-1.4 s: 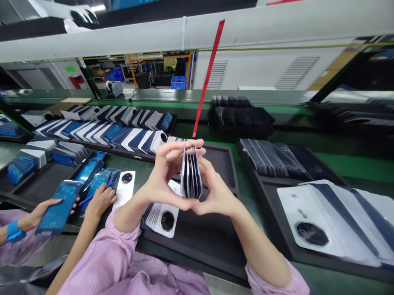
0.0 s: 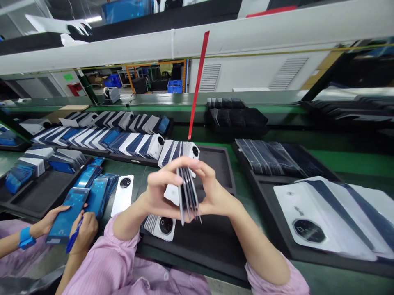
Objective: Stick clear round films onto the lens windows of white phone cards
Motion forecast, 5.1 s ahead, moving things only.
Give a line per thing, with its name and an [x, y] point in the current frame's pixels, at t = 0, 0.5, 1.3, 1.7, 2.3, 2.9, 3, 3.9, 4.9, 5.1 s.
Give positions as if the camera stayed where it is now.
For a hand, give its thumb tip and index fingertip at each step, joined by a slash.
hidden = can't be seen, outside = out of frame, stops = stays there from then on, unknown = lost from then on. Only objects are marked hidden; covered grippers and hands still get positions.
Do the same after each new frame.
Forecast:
stack of white and blue phone back covers: [188, 195] [190, 184] [188, 194] [187, 194] [176, 196] [196, 215] [197, 215] [188, 208] [170, 211] [170, 212]
left hand: [201, 224]/[181, 182] [184, 177]/[170, 132] [191, 188]/[186, 139] [191, 189]/[187, 142] [193, 199]/[191, 150] [213, 232]/[215, 214] [211, 228]/[214, 213] unknown
right hand: [182, 211]/[189, 164] [193, 179]/[186, 170] [188, 204]/[178, 183] [188, 205]/[180, 187] unknown

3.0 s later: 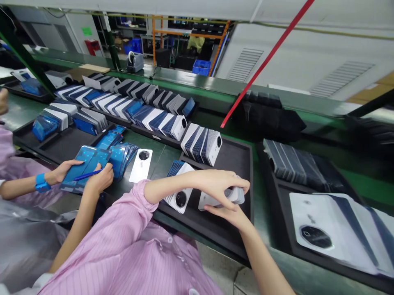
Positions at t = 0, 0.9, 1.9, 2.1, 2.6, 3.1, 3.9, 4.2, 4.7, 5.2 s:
stack of white and blue phone back covers: [223, 197] [215, 189] [189, 189] stops
thick stack of white and blue phone back covers: [211, 147] [211, 147] [211, 147] [211, 147] [214, 143] [225, 147] [219, 148] [215, 150] [224, 162] [221, 160]
right hand: [204, 203]/[210, 191] [207, 191]/[209, 179] [213, 152]/[216, 151] [205, 153]/[212, 146] [209, 157]/[211, 146] [227, 151]/[235, 146] [240, 160]/[222, 144] [227, 161]/[219, 149] [214, 182]/[209, 155] [212, 182]/[209, 151]

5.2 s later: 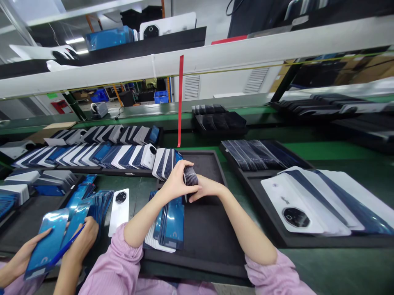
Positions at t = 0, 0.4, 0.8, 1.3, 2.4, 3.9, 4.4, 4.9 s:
thick stack of white and blue phone back covers: [190, 178] [185, 174] [184, 179] [188, 170] [193, 175] hidden [195, 178] [204, 184]
left hand: [199, 189]/[194, 166] [194, 177]/[187, 159] [189, 171]/[172, 151] [199, 184]/[179, 150] [191, 179]/[187, 156] unknown
right hand: [189, 204]/[178, 173] [185, 200]/[179, 166] [178, 190]/[177, 181] [186, 195]/[180, 160] [191, 187]/[185, 169] unknown

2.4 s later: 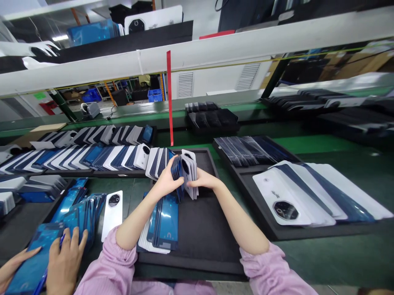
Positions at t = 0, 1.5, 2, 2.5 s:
thick stack of white and blue phone back covers: [185, 174] hidden [188, 177] [197, 182]

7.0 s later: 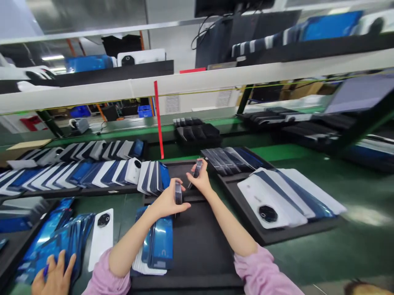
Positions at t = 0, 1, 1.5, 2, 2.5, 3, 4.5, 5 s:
thick stack of white and blue phone back covers: [179, 193] [181, 194] [181, 186] [180, 190] [174, 185] [183, 201] [159, 183] [158, 181]
left hand: [189, 206]/[183, 186] [190, 212]/[184, 185] [192, 208]/[181, 178] [190, 207]/[183, 180] [182, 195]/[173, 175] [173, 191]/[177, 180] [163, 178]/[158, 175] [153, 174]/[162, 170]
right hand: [187, 173]/[197, 160] [185, 172]/[192, 163] [177, 202]/[173, 178] [178, 212]/[171, 177] [165, 199]/[173, 166] [183, 171]/[182, 169] [156, 214]/[157, 179] [154, 216]/[159, 177]

